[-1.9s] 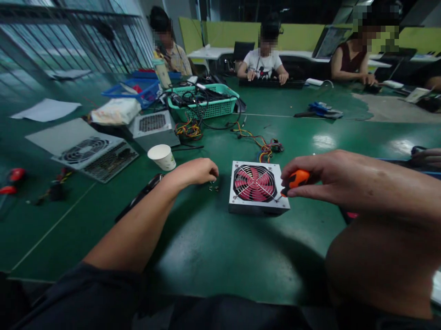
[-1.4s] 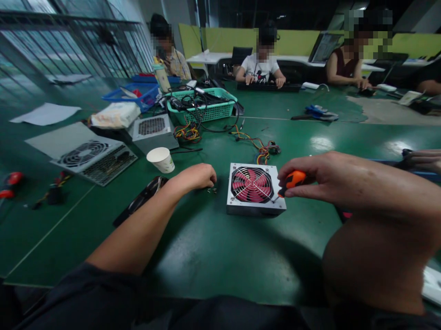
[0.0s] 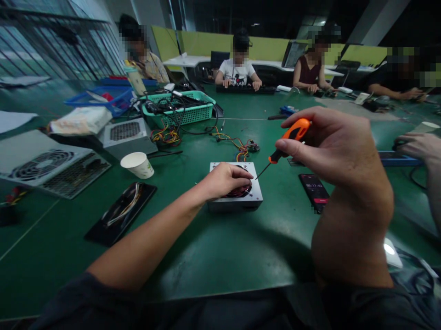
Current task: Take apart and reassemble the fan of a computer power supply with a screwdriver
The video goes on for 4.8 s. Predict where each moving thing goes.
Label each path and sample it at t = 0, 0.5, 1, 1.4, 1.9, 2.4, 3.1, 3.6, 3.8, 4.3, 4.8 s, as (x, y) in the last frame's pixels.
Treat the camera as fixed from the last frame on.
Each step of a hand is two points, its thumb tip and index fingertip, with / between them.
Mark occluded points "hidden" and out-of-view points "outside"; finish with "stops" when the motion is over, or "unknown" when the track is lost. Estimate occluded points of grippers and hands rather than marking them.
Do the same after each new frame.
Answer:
orange and black screwdriver: (284, 147) (281, 151) (274, 157) (264, 162) (257, 166) (255, 169) (263, 170) (261, 172) (262, 171) (264, 170) (268, 179)
small silver screw: (254, 180) (251, 182) (252, 182) (252, 192) hidden hidden hidden hidden hidden hidden hidden
left hand: (252, 182)/(254, 178) (253, 187)/(252, 185) (254, 188)/(254, 187) (253, 192)/(252, 195) (251, 194)/(250, 198) (252, 193)/(251, 198) (250, 193)/(251, 199) (250, 193)/(252, 198) (250, 192)/(252, 199) (250, 192)/(253, 197) (250, 192)/(255, 197)
right hand: (278, 146)/(280, 127) (277, 153)/(275, 134) (271, 162)/(265, 139) (264, 165)/(251, 144) (256, 170)/(244, 159) (252, 175)/(237, 161) (254, 172)/(243, 155) (253, 178)/(238, 152) (256, 174)/(244, 156) (253, 171)/(254, 166) (264, 182)/(257, 182)

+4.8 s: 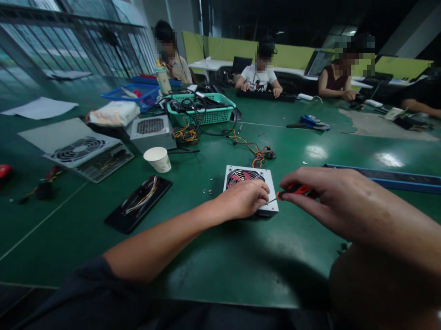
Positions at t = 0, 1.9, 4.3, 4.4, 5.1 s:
orange and black screwdriver: (293, 192) hidden hidden (322, 157) (283, 134)
left hand: (267, 201)/(270, 206) (270, 206)/(267, 209) (216, 170)/(216, 170) (219, 164)/(220, 164) (253, 160)/(257, 158)

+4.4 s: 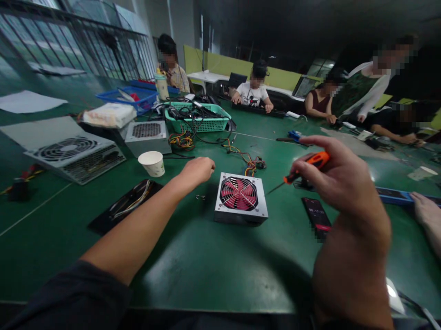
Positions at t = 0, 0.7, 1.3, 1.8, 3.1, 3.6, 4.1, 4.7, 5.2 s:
orange and black screwdriver: (303, 169) (273, 148) (268, 157) (267, 158) (266, 160) (270, 158) (280, 149) (272, 155) (264, 156)
left hand: (214, 171)/(214, 171) (246, 168)/(250, 167) (254, 174)/(256, 175) (254, 174)/(256, 175) (253, 177)/(256, 178) (254, 176)/(258, 177) (253, 176)/(256, 175) (254, 176)/(256, 177) (254, 180)/(255, 181)
right hand: (300, 172)/(299, 147) (268, 149)/(275, 134) (263, 158)/(269, 147) (263, 160)/(267, 149) (263, 164)/(261, 152) (266, 161)/(266, 148) (275, 150)/(279, 138) (271, 158)/(270, 138) (263, 159)/(258, 142)

